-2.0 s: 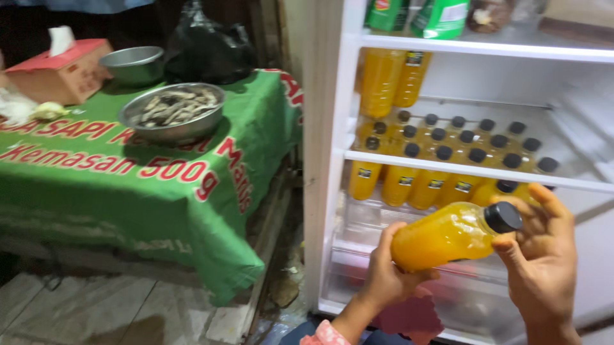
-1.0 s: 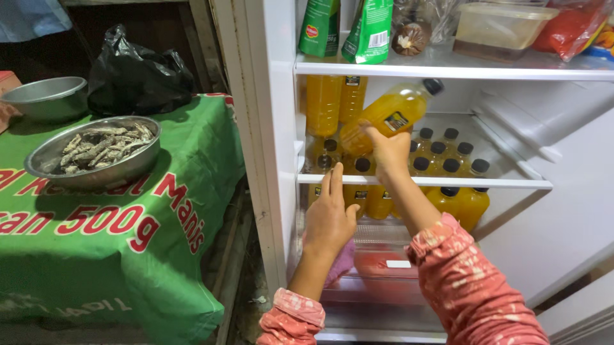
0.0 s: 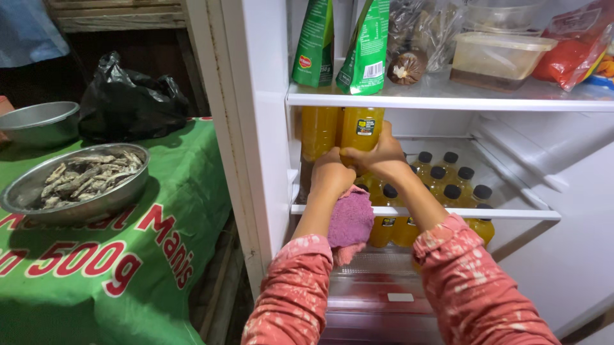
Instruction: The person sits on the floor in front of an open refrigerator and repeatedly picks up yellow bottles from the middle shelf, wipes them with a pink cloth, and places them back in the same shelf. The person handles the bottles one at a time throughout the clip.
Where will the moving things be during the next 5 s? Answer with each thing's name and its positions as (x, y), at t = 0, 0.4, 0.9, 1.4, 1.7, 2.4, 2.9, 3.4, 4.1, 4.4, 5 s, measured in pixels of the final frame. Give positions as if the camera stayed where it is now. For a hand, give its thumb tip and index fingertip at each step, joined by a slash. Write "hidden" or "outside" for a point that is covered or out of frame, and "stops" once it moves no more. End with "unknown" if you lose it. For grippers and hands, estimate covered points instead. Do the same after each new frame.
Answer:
wide yellow juice bottle: (443, 238) (443, 238) (443, 238) (445, 240) (453, 253) (406, 266) (395, 277) (316, 244) (310, 241) stops
labelled yellow juice bottle: (358, 215) (358, 215) (358, 215) (358, 215) (358, 215) (358, 215) (358, 215) (358, 215) (353, 218) (358, 230) (442, 254)
pink and purple cloth: (349, 222) (351, 220) (378, 261) (379, 314) (375, 315) (357, 319) stops
left hand: (352, 168)/(342, 157) (352, 168)/(340, 157) (375, 215)/(362, 192) (362, 255)/(357, 246) (359, 260)/(350, 251) (424, 320)/(396, 258) (403, 334)/(377, 276) (330, 289)/(301, 252) (354, 290)/(330, 250) (361, 290)/(338, 250) (413, 278)/(394, 233)
right hand: (346, 151)/(373, 125) (343, 151)/(370, 123) (452, 238)/(472, 228) (425, 236)/(472, 213) (434, 248)/(470, 234) (438, 293)/(441, 227) (387, 307)/(399, 253) (307, 257)/(330, 227) (359, 207)/(363, 182) (358, 219)/(367, 204) (489, 268)/(529, 211)

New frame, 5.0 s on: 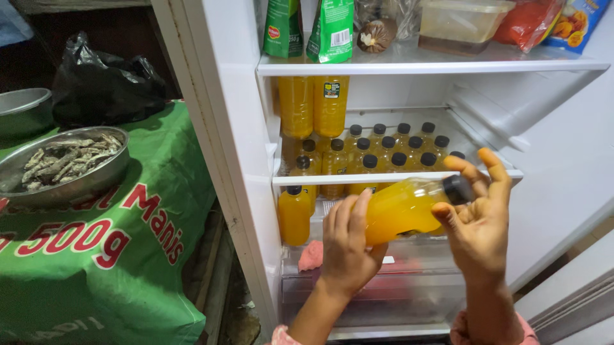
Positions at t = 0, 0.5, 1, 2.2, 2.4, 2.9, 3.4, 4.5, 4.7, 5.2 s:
labelled yellow juice bottle: (408, 207) (410, 137) (393, 99) (367, 98) (360, 96) (360, 99) (356, 94) stops
wide yellow juice bottle: (443, 199) (443, 199) (443, 199) (443, 199) (443, 199) (443, 199) (443, 199) (419, 210) (373, 213) (324, 213)
left hand: (385, 234)/(365, 193) (388, 173)/(369, 113) (390, 144)/(356, 100) (374, 146)/(349, 104) (374, 147)/(348, 103) (374, 147)/(348, 101) (373, 146)/(352, 100) (371, 259)/(367, 234) (354, 259)/(344, 233) (328, 251)/(304, 226)
right hand: (445, 213)/(481, 162) (404, 138)/(436, 117) (379, 94)/(413, 75) (366, 116)/(378, 104) (360, 110)/(371, 100) (357, 103)/(365, 92) (407, 153)/(409, 137) (406, 216)/(440, 200) (363, 222)/(389, 203) (328, 236)/(335, 204)

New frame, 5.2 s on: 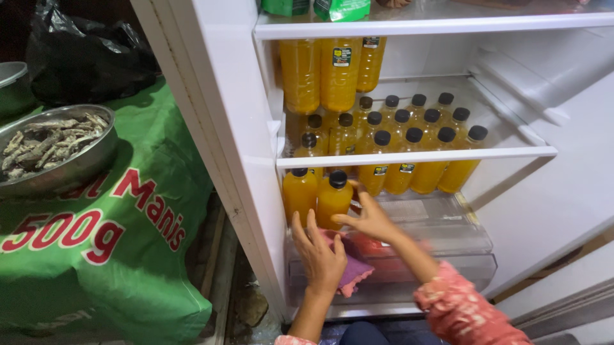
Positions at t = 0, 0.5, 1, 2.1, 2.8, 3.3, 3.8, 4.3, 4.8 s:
labelled yellow juice bottle: (308, 153) (305, 151) (362, 167) (448, 100) (394, 72) (385, 73) (378, 73) stops
left hand: (337, 236)/(312, 211) (350, 236)/(348, 212) (356, 239)/(347, 213) (408, 137)/(400, 86) (402, 114)/(368, 88) (385, 112)/(360, 86) (382, 115)/(360, 91) (380, 117)/(364, 90) (384, 124)/(367, 96)
right hand: (337, 220)/(345, 185) (311, 163)/(299, 154) (352, 163)/(361, 152) (499, 72)/(493, 70) (380, 67)/(392, 43) (385, 104)/(400, 81) (378, 96)/(392, 80) (465, 162)/(462, 156) (380, 149)/(382, 128)

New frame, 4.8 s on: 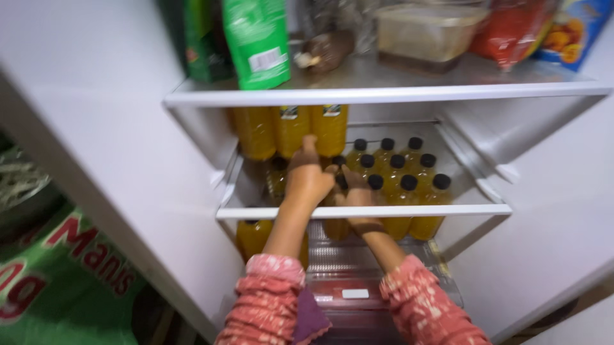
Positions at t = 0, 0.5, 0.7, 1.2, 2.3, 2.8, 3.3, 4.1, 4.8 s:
labelled yellow juice bottle: (337, 209) (355, 285) outside outside (370, 142) (355, 125) (356, 113) (344, 116) (344, 116)
labelled yellow juice bottle: (373, 191) (373, 191) (373, 191) (373, 191) (373, 191) (373, 191) (373, 191) (373, 191) (365, 214)
left hand: (332, 168)/(314, 141) (365, 313)/(340, 243) outside outside/(321, 338) (344, 180)/(337, 141) (355, 177)/(334, 142) (353, 172)/(335, 146) (347, 177)/(342, 165) (338, 168)/(330, 173)
right hand: (337, 191)/(340, 169) (367, 272)/(372, 248) outside/(357, 336) outside/(345, 324) (356, 147)/(397, 130) (347, 126)/(385, 92) (351, 121)/(373, 99) (394, 190)/(391, 185) (359, 198)/(374, 185)

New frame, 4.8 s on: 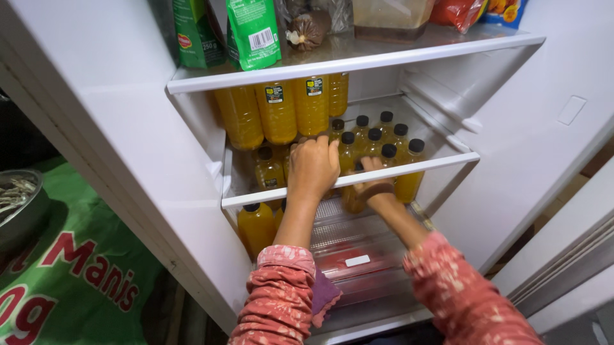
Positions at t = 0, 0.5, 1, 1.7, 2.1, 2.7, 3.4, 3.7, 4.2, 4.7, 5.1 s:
labelled yellow juice bottle: (356, 189) (391, 272) (403, 276) (393, 122) (368, 99) (346, 97) stops
labelled yellow juice bottle: (386, 163) (386, 163) (386, 163) (386, 163) (386, 163) (386, 163) (386, 163) (386, 163) (378, 182) (398, 259) (436, 253)
left hand: (336, 142)/(328, 148) (400, 309)/(377, 220) (417, 304)/(392, 227) (348, 143)/(346, 116) (351, 145)/(338, 117) (351, 149)/(331, 124) (341, 149)/(325, 122) (339, 142)/(325, 116) (340, 139)/(334, 121) (404, 288)/(374, 226) (434, 271)/(404, 209)
right hand: (350, 174)/(361, 161) (414, 230)/(408, 212) (448, 302)/(436, 203) (367, 138)/(388, 117) (351, 119)/(386, 95) (334, 110)/(364, 71) (365, 130)/(369, 114) (389, 208)/(391, 201) (374, 160)/(381, 150) (406, 237)/(405, 221) (455, 264)/(490, 186)

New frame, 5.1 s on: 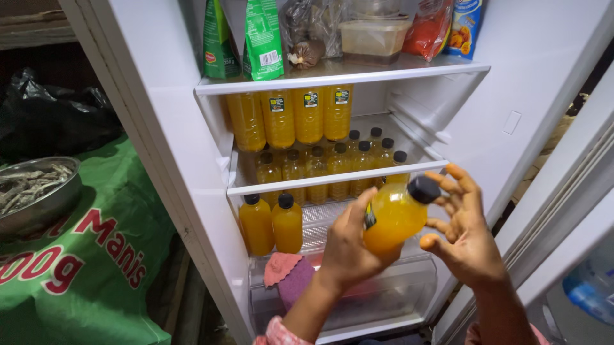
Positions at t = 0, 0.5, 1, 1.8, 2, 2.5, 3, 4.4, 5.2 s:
labelled yellow juice bottle: (395, 216) (408, 129) (381, 108) (361, 108) (360, 105) (356, 106) (354, 96) stops
labelled yellow juice bottle: (397, 170) (397, 170) (397, 170) (397, 170) (397, 170) (397, 170) (397, 170) (385, 236) (400, 121)
left hand: (400, 242)/(376, 189) (376, 171)/(350, 121) (350, 165)/(333, 145) (350, 164)/(334, 147) (350, 163)/(334, 147) (350, 163)/(335, 148) (353, 164)/(339, 147) (390, 274)/(363, 206) (333, 159)/(316, 138)
right hand: (415, 232)/(443, 172) (396, 138)/(405, 126) (368, 110)/(394, 103) (356, 121)/(376, 97) (353, 117)/(372, 96) (354, 120)/(359, 100) (417, 163)/(414, 159) (391, 217)/(395, 196) (388, 125)/(402, 113)

